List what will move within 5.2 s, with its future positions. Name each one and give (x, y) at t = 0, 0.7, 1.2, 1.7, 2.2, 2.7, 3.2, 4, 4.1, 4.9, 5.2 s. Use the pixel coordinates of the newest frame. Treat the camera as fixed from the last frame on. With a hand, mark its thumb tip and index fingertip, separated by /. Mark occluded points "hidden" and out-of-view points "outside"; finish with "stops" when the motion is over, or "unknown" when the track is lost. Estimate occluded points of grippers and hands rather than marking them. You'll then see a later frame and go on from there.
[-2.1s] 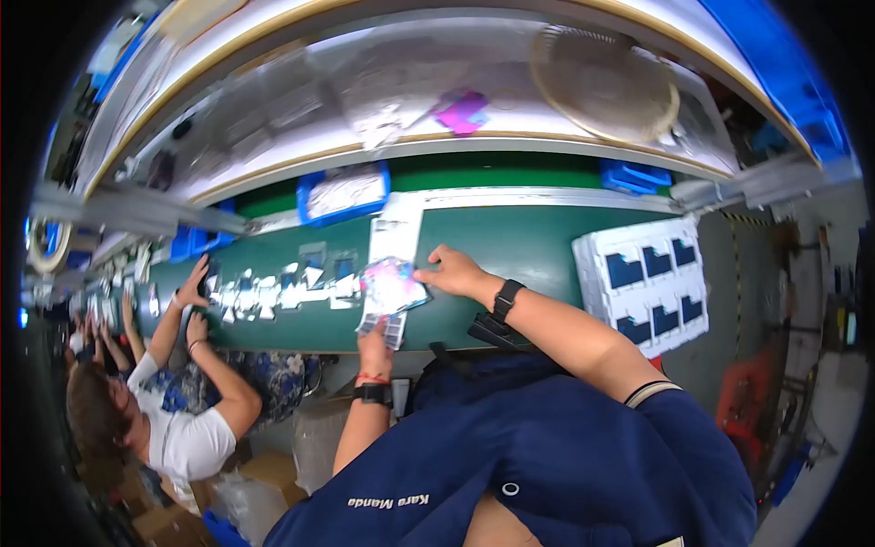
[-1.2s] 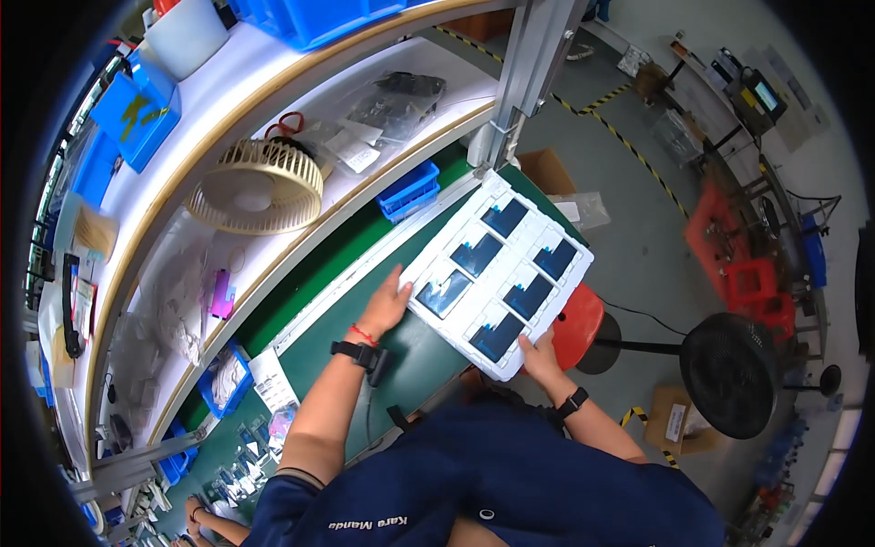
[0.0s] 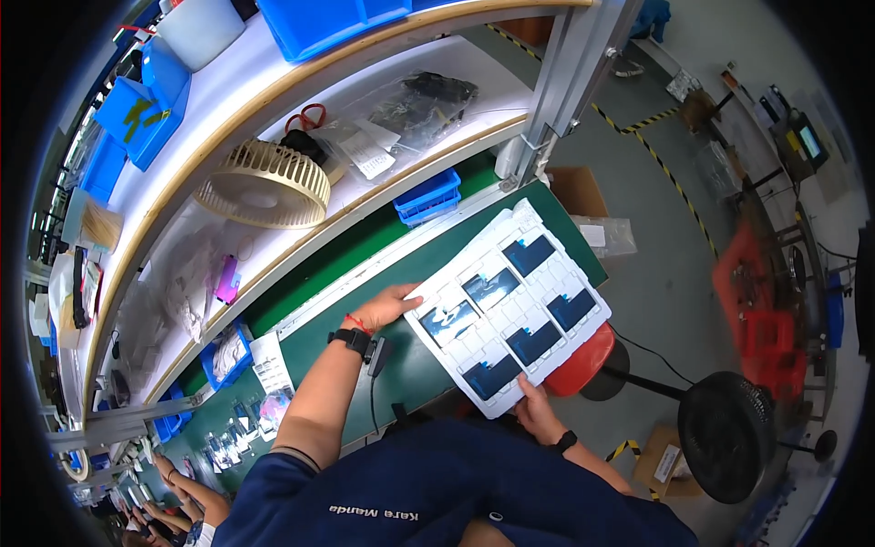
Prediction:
stack of white trays holding dark screens: (509, 312) (557, 273) (553, 254) (266, 373) stops
bag of pink and blue films: (275, 410) (275, 410) (275, 410) (275, 410) (275, 410) (275, 410) (275, 410) (275, 410) (275, 410) (300, 404) (283, 412)
long white label sheet: (273, 379) (273, 379) (273, 379) (273, 379) (273, 379) (273, 379) (273, 379) (273, 379) (273, 379) (292, 376) (278, 384)
wide bunch of clear plastic trays: hidden hidden hidden hidden (156, 341) (178, 308) (164, 346) (335, 284) (343, 278) (323, 285) (323, 285)
left hand: (426, 300)/(429, 289) (531, 354)/(525, 339) (493, 340)/(482, 326) (285, 404)/(286, 393) (141, 359)/(142, 365) (156, 322)/(158, 329) (162, 364)/(155, 354) (321, 299)/(301, 287) (325, 292)/(303, 284) (334, 411)/(298, 400) (310, 423)/(282, 414)
right hand: (520, 376)/(510, 368) (608, 282)/(602, 280) (616, 254)/(635, 234) (321, 334)/(308, 306) (143, 300)/(152, 276) (205, 269)/(183, 262) (158, 328)/(163, 321) (345, 263)/(362, 248) (348, 255)/(360, 245) (280, 347)/(266, 336) (264, 355)/(256, 346)

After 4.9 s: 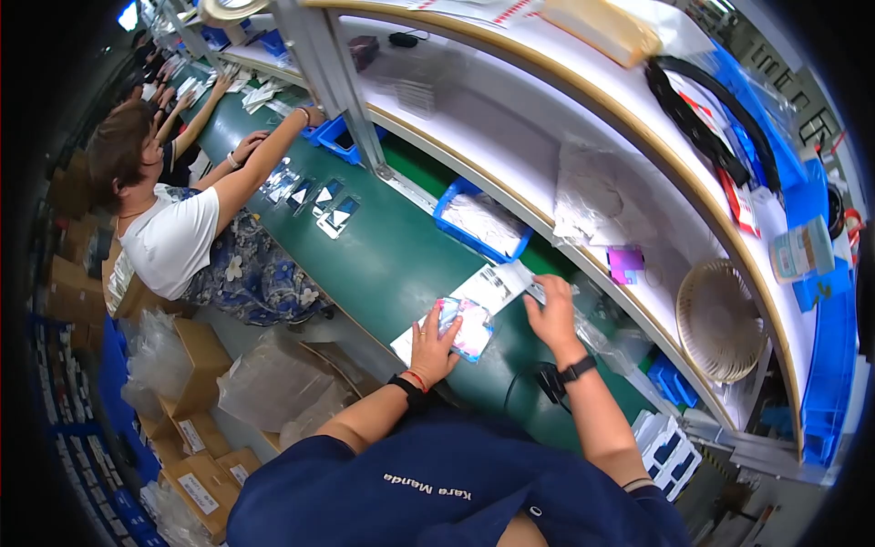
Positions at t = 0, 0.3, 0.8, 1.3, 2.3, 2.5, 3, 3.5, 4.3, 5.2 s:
bag of pink and blue films: (463, 328) (438, 306) (375, 249) (376, 248) (375, 255) (380, 250) (368, 260) (370, 266) stops
long white label sheet: (479, 301) (458, 283) (401, 227) (400, 225) (396, 234) (403, 229) (389, 238) stops
stack of clear plastic trays: (417, 85) (417, 85) (433, 84) (448, 84) (475, 241) (520, 303) (532, 281) hidden hidden hidden
short stack of clear plastic trays: hidden hidden hidden hidden hidden hidden hidden hidden (431, 79) (408, 108)
left hand: (457, 356)/(460, 319) (426, 330)/(429, 300) (382, 271)/(374, 243) (385, 270)/(376, 241) (382, 278)/(371, 250) (382, 275)/(374, 248) (366, 288)/(354, 258) (369, 294)/(359, 263) stops
right hand: (531, 299)/(538, 281) (492, 264)/(497, 250) (470, 182)/(476, 153) (444, 112)/(445, 73) (499, 270)/(502, 238) (530, 323)/(534, 293) (527, 318)/(534, 291) (492, 274)/(515, 250) (448, 70)/(470, 64) (410, 138)/(417, 103)

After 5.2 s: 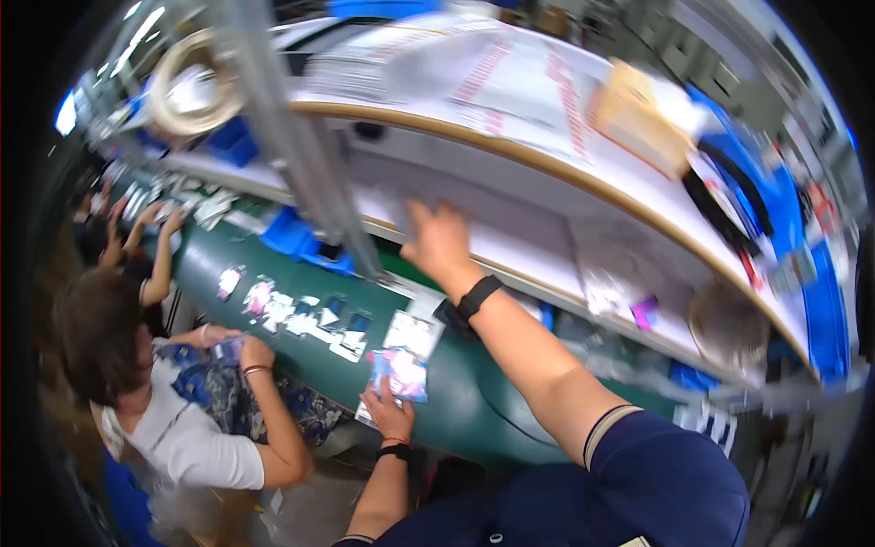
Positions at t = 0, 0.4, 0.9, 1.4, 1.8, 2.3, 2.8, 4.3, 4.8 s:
bag of pink and blue films: (399, 375) (389, 369) (382, 363) (411, 376) stops
long white label sheet: (407, 347) (399, 340) (396, 333) (397, 346) stops
short stack of clear plastic trays: (407, 212) (573, 390) (633, 365) stops
left hand: (407, 402)/(390, 377) (388, 394)/(368, 369) (379, 392)/(358, 364) (509, 458)/(513, 444) (505, 496)/(501, 495) (505, 478)/(504, 477) (518, 479)/(516, 478) (516, 461)/(512, 454) (500, 470)/(497, 468)
right hand: (414, 243)/(414, 204) (559, 424)/(574, 388) (597, 382)/(632, 366) (609, 456)/(632, 440) (609, 468)/(632, 446) (616, 495)/(622, 476) (614, 480)/(631, 458) (630, 463)/(645, 447) (623, 457)/(637, 441)

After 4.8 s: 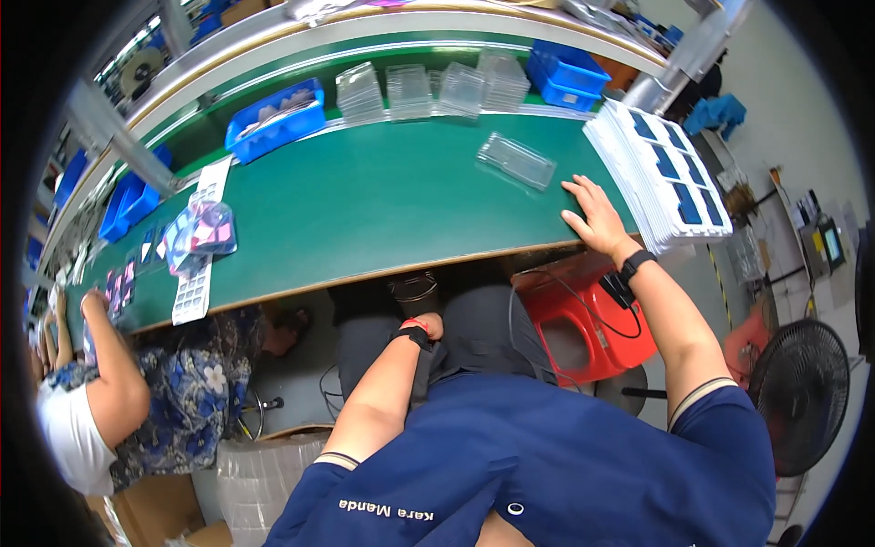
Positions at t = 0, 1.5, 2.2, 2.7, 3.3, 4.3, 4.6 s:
left hand: (441, 345)/(440, 347) (397, 152)/(410, 150) (401, 157)/(409, 155) (405, 159)/(412, 159) (404, 165)/(410, 164) (399, 169)/(405, 169) (398, 171)/(405, 171)
right hand: (566, 215)/(568, 186) (441, 211)/(426, 177) outside (604, 199)/(632, 180) (640, 242)/(684, 230) (660, 251)/(689, 248) (654, 246)/(688, 242)

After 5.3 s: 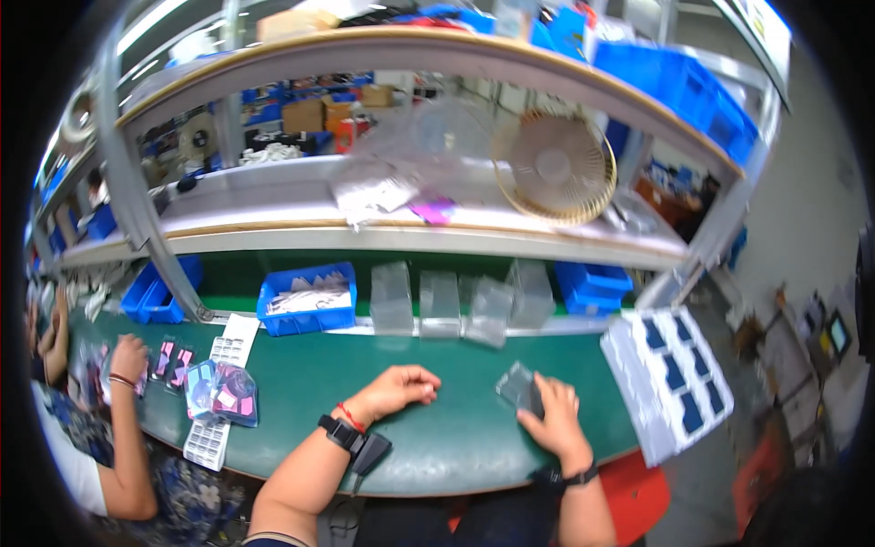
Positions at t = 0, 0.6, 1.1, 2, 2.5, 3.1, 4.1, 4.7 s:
clear plastic tray: (521, 391) (495, 396) (491, 420) (520, 421) (500, 416) (503, 416) (571, 404) (571, 404)
clear plastic tray: hidden hidden hidden (476, 429) (477, 441) (477, 441) (483, 417) (518, 403)
clear plastic tray: hidden hidden hidden hidden hidden hidden (420, 383) (449, 387)
left hand: (430, 389)/(437, 386) (490, 396)/(488, 393) (482, 412)/(481, 415) (474, 409)/(467, 415) (487, 414)/(490, 413) (490, 420)/(491, 425) (391, 357)/(390, 364) (461, 431)/(468, 408)
right hand: (520, 417)/(538, 377) (482, 422)/(510, 397) (479, 434)/(504, 411) (517, 429)/(525, 408) (494, 432)/(519, 399) (488, 439)/(517, 403) (456, 443)/(489, 412) (511, 415)/(538, 390)

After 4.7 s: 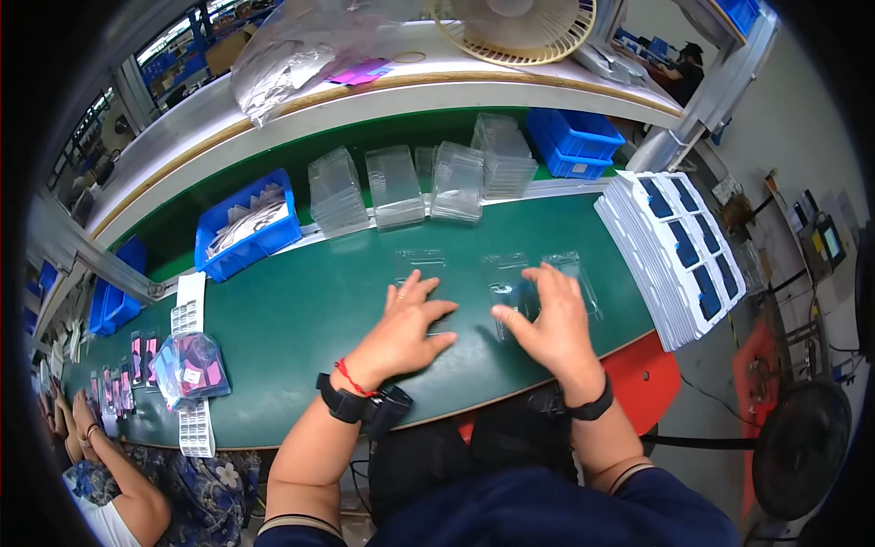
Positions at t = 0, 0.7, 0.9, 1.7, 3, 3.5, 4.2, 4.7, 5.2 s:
short stack of clear plastic trays: (458, 183) (458, 183) (458, 183) (458, 183) (458, 183) (458, 183) (452, 166) (465, 158) (465, 156)
clear plastic tray: (509, 294) (464, 299) stops
clear plastic tray: (424, 287) hidden hidden (411, 307) stops
clear plastic tray: hidden hidden hidden (411, 288) (408, 306) hidden hidden hidden hidden
clear plastic tray: hidden hidden (460, 148) (590, 250) (596, 274) (596, 274) hidden hidden hidden
left hand: (448, 337)/(452, 307) (480, 362)/(486, 339) (482, 356)/(487, 338) (388, 261)/(387, 269) (367, 275)/(359, 293) (373, 276)/(365, 294) (385, 281)/(372, 295) stops
right hand: (504, 310)/(531, 275) (435, 190)/(473, 158) (441, 175)/(481, 144) (570, 282)/(601, 253) (719, 271)/(727, 267) (489, 197)/(508, 177) (449, 179)/(472, 159) (463, 183)/(487, 151) (473, 193)/(490, 159)

